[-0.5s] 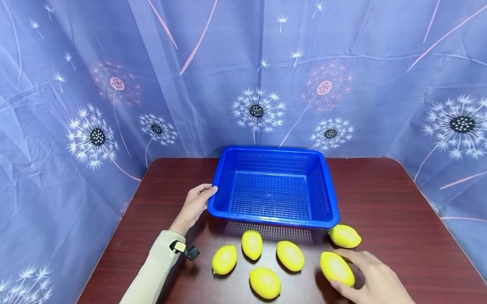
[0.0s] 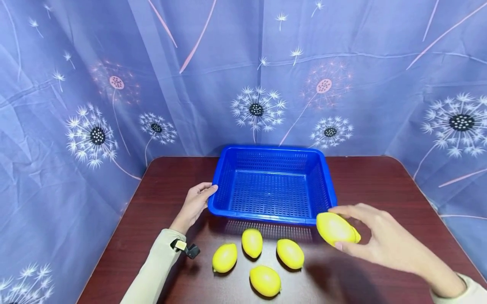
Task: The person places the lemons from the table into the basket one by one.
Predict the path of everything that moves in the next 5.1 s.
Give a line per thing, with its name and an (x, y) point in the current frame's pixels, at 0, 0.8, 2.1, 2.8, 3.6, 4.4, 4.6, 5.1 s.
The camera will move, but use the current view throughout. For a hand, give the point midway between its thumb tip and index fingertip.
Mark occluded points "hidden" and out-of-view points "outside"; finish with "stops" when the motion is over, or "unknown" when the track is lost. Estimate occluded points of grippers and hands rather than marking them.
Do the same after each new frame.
yellow lemon: (336, 230) (286, 164) (248, 171) stops
right hand: (335, 231) (286, 164) (249, 172) (249, 163) (282, 159) (334, 193) (347, 199) (358, 220)

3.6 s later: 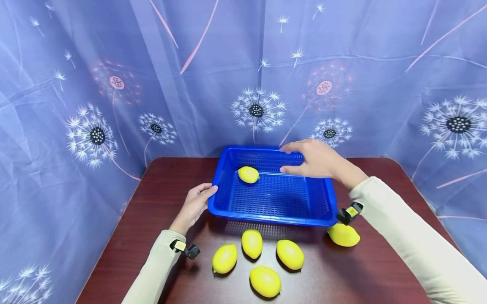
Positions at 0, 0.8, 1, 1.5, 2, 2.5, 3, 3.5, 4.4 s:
yellow lemon: (344, 235) (344, 235) (344, 235) (344, 235) (344, 235) (345, 235) (347, 241) (355, 241) (336, 198)
right hand: (282, 160) (334, 194) (347, 200) (357, 220) (348, 233) (346, 236) (347, 242) (355, 244) (338, 200)

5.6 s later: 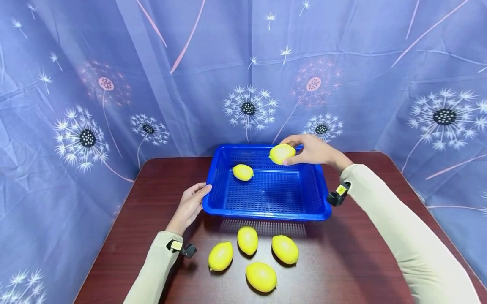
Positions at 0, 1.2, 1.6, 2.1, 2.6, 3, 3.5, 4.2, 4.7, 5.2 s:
yellow lemon: (282, 154) (266, 172) (265, 175) stops
right hand: (284, 155) (268, 173) (267, 176) (273, 165) (290, 162) (297, 176) (303, 220) (291, 247) (285, 250) (286, 250)

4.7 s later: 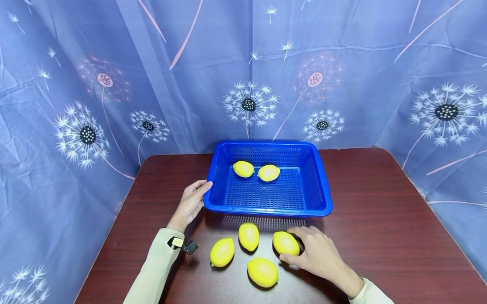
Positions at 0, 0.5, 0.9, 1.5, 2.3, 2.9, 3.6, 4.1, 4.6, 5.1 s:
yellow lemon: (286, 245) (287, 245) (289, 245) (292, 250) (300, 197) (288, 167) (286, 163) (288, 166) (288, 169) (290, 172)
right hand: (287, 245) (288, 245) (289, 245) (292, 251) (301, 198) (289, 167) (287, 162) (290, 165) (290, 168) (288, 163)

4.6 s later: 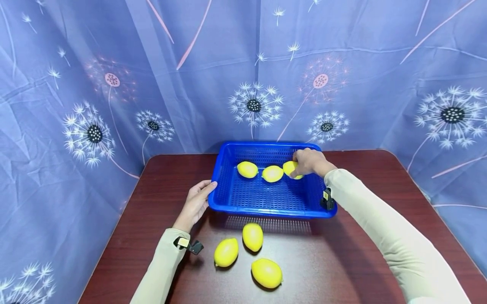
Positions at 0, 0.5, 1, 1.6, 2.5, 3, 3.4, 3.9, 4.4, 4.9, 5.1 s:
yellow lemon: (267, 273) (267, 273) (267, 273) (267, 273) (267, 273) (267, 273) (267, 273) (267, 273) (269, 269) (275, 255) (274, 243)
right hand: (295, 169) (293, 164) (296, 168) (293, 195) (280, 252) (269, 268) (267, 274) (267, 274) (269, 271) (273, 257) (274, 244)

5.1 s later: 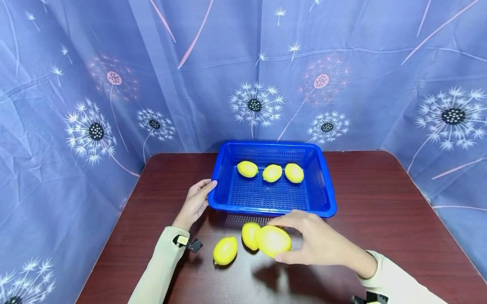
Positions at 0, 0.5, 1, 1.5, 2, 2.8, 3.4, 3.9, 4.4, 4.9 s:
yellow lemon: (273, 241) (267, 204) (259, 181) (251, 169) (248, 169) (245, 178) (245, 183) stops
right hand: (272, 242) (269, 205) (262, 182) (255, 170) (251, 169) (248, 179) (247, 181) (251, 175) (257, 172) (261, 198)

